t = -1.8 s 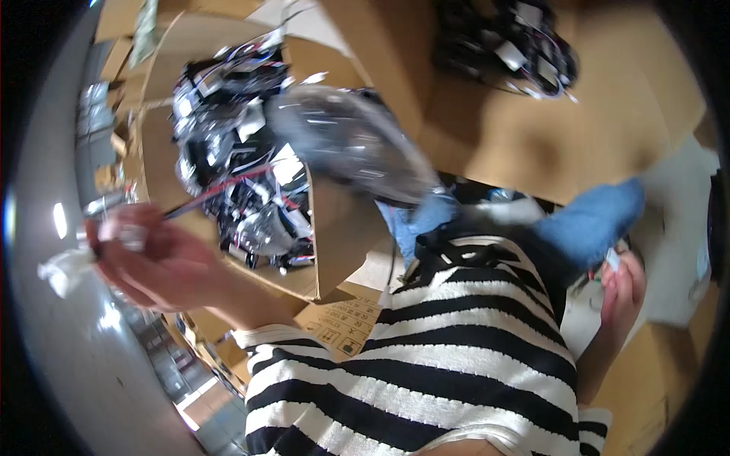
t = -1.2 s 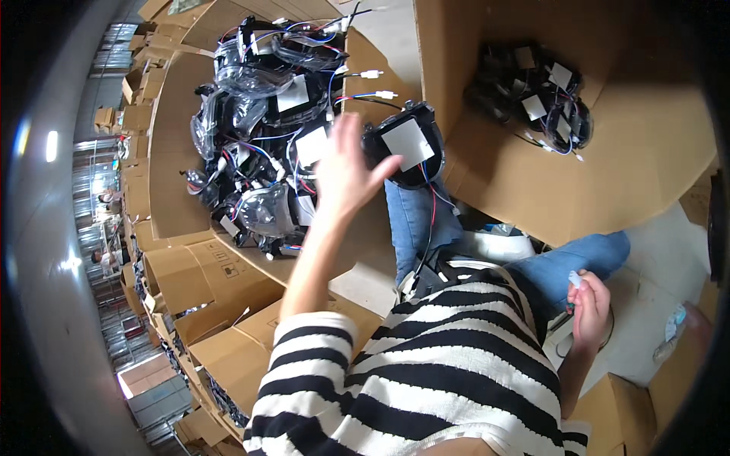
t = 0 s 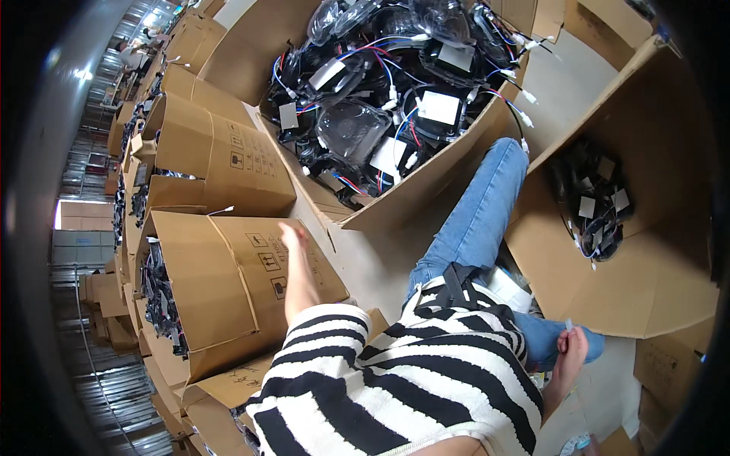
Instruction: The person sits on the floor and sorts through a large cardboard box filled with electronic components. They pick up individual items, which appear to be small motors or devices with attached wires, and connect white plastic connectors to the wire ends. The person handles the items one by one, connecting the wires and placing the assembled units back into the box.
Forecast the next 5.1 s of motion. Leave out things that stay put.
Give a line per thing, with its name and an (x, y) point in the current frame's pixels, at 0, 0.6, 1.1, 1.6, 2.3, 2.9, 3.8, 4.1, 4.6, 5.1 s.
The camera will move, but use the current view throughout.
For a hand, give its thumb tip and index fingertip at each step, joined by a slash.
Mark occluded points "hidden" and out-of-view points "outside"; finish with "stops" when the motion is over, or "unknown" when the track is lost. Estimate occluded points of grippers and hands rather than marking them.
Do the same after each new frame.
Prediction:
black lamp unit with wires: (601, 237) (601, 237) (601, 237) (601, 237) (601, 237) (601, 237) (598, 244) (609, 248) (607, 283) (605, 290)
white test connector with leads: (568, 325) (551, 313) (559, 329) (549, 336) (530, 340) (532, 343) (542, 332) (549, 339) (580, 337) (598, 349)
large cardboard box with flaps: (371, 103) (355, 123) (360, 112) (446, 81) stops
left hand: (278, 220)/(295, 223) (226, 254)/(238, 247) (194, 161)/(206, 167) (330, 165)/(323, 166) (337, 172)/(324, 180) (573, 252)/(574, 249) (588, 245)/(587, 243) (607, 261)/(601, 264) (593, 301)/(594, 306) (581, 314)/(570, 315)
right hand: (572, 329)/(566, 336) (555, 316)/(548, 323) (563, 333)/(555, 339) (555, 340)/(548, 346) (531, 349)/(531, 348) (535, 353)/(534, 350) (545, 341)/(544, 339) (551, 348)/(552, 346) (581, 344)/(583, 344) (601, 355)/(601, 354)

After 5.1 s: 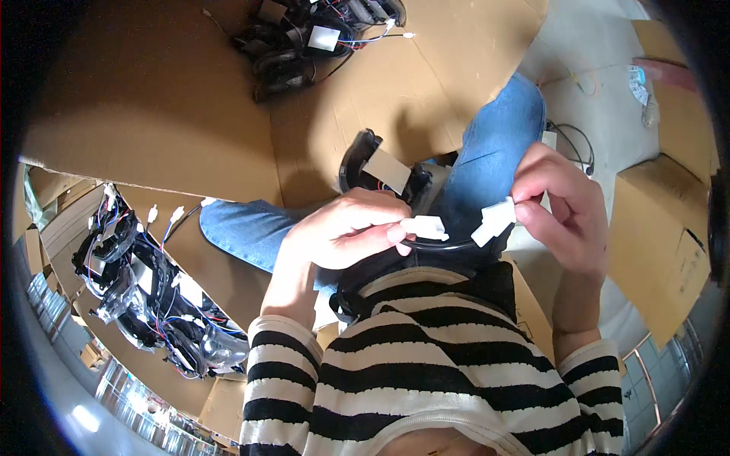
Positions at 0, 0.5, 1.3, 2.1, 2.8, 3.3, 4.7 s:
black lamp unit with wires: (376, 169) (407, 171) (389, 172) (386, 162) (375, 168) (398, 196) (431, 223)
white test connector with leads: (502, 212) (466, 250) (524, 243) (503, 242) (511, 217) (495, 262) (570, 298)
left hand: (407, 236)/(408, 241) (417, 260)/(412, 264) (399, 240)/(408, 229) (398, 212)/(400, 197) (412, 228)/(423, 210) (441, 274)/(437, 279) (528, 307)/(518, 308)
right hand: (520, 208)/(519, 203) (486, 248)/(490, 241) (540, 238)/(543, 236) (521, 244)/(525, 240) (531, 217)/(534, 217) (512, 254)/(520, 249) (580, 298)/(581, 297)

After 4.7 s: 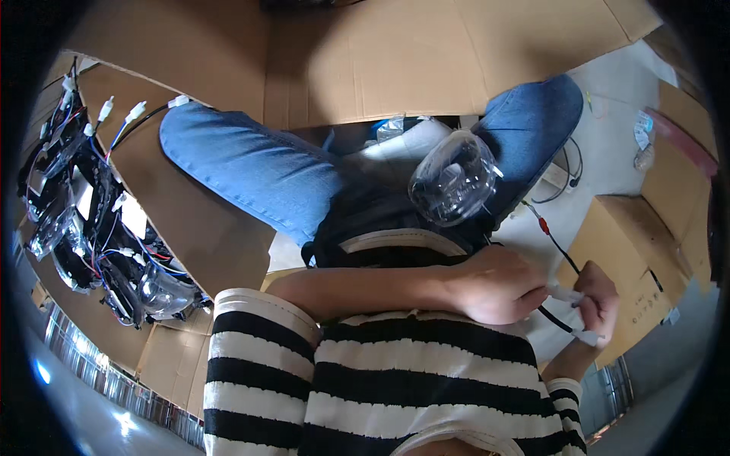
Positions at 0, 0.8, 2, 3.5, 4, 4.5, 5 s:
black lamp unit with wires: outside outside outside (459, 76) (472, 86) (471, 83) (467, 93)
white test connector with leads: (569, 296) (528, 268) (485, 161) (504, 178) (493, 157) (505, 136) (470, 149)
right hand: (579, 299)/(579, 298) (546, 268)/(544, 270) (507, 164)/(505, 169) (517, 190)/(501, 200) (512, 179)/(505, 189) (513, 154)/(510, 152) (489, 159)/(480, 159)

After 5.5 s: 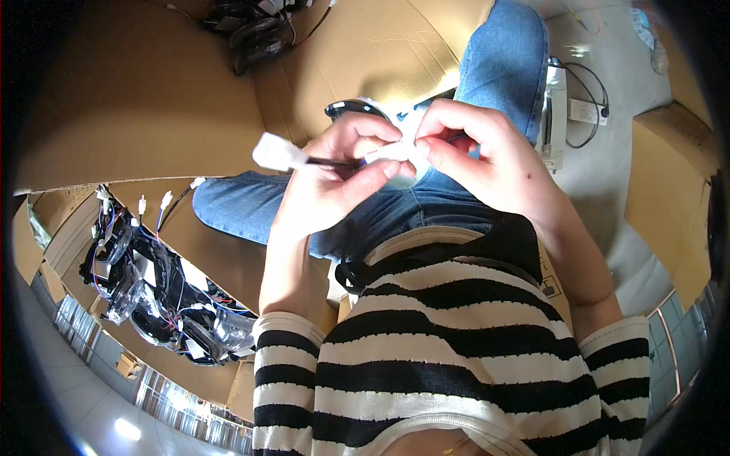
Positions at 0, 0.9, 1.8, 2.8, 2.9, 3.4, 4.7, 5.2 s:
black lamp unit with wires: (363, 117) (351, 122) (339, 118) hidden hidden hidden hidden hidden
black lamp unit with wires: (261, 44) (261, 44) (261, 44) (261, 44) (261, 44) (261, 44) (297, 37) (317, 39)
white test connector with leads: (405, 150) (440, 194) (406, 123) (446, 166) (444, 151) (429, 127) (409, 126) (393, 105)
left hand: (388, 169)/(395, 127) (374, 189)/(380, 151) (326, 149)/(329, 107) (296, 53)/(291, 44) (323, 40)/(309, 31) (328, 52)/(322, 51) (347, 60)/(340, 58) (378, 95)/(377, 67)
right hand: (427, 150)/(426, 148) (467, 188)/(471, 189) (433, 124)/(433, 123) (471, 157)/(469, 151) (472, 147)/(465, 142) (453, 121)/(446, 116) (434, 120)/(426, 115) (413, 106)/(415, 99)

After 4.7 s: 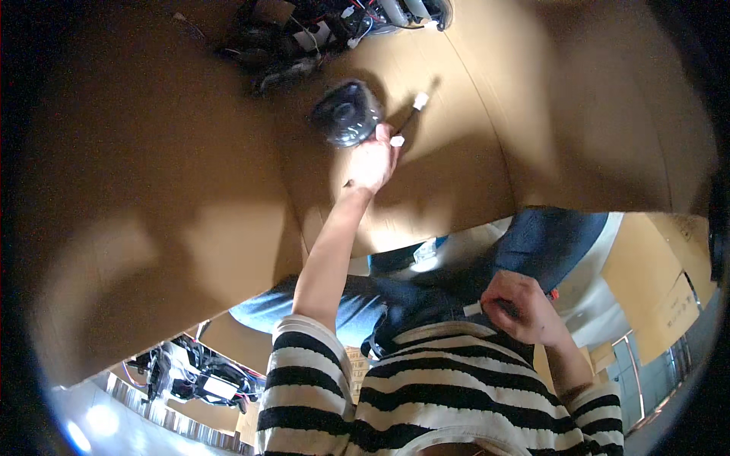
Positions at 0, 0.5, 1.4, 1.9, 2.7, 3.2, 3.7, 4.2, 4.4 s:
black lamp unit with wires: (347, 112) (437, 261) (458, 318) (470, 322) (471, 320) (442, 356) (165, 407) hidden hidden
white test connector with leads: (472, 309) (474, 314) (506, 327) (530, 358) (526, 322) (553, 321) (522, 338) (505, 318) (505, 300)
left hand: (394, 144)/(385, 138) (453, 271)/(463, 251) (465, 307)/(470, 297) (452, 332)/(463, 328) (459, 322)/(469, 324) (386, 378)/(384, 382) outside (346, 42)/(360, 28) (357, 16)/(362, 8)
right hand: (493, 308)/(489, 305) (488, 317)/(492, 314) (517, 332)/(521, 330) (543, 357)/(542, 357) (534, 326)/(534, 325) (556, 325)/(556, 327) (533, 338)/(531, 339) (519, 323)/(519, 315) (520, 306)/(519, 301)

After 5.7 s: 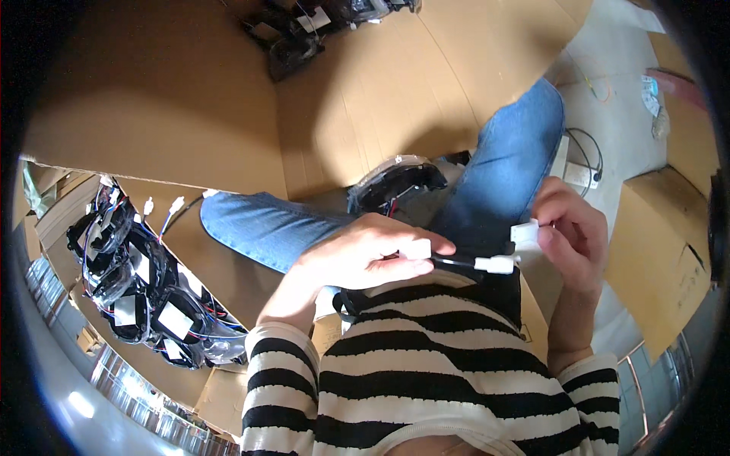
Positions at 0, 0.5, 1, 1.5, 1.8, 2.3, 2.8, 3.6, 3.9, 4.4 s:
black lamp unit with wires: (394, 186) (409, 224) (408, 211) (432, 200) (432, 194) (369, 188) (134, 345) hidden hidden hidden
black lamp unit with wires: outside outside outside outside outside outside outside outside outside (354, 38)
white test connector with leads: (525, 235) (459, 279) (516, 250) (505, 265) (507, 267) (515, 245) (509, 253) (475, 196) (457, 200) (460, 199)
left hand: (424, 265)/(413, 262) (436, 295)/(447, 278) (425, 249)/(432, 235) (416, 251)/(426, 238) (422, 248)/(434, 239) (438, 249)/(448, 238) (118, 443)/(114, 446) outside outside (404, 35)/(412, 33)
right hand: (532, 239)/(534, 232) (479, 278)/(486, 279) (534, 253)/(538, 250) (520, 266)/(523, 266) (518, 264)/(517, 267) (525, 246)/(530, 249) (523, 254)/(522, 254) (491, 196)/(486, 196) (475, 196)/(469, 196) (478, 199)/(477, 197)

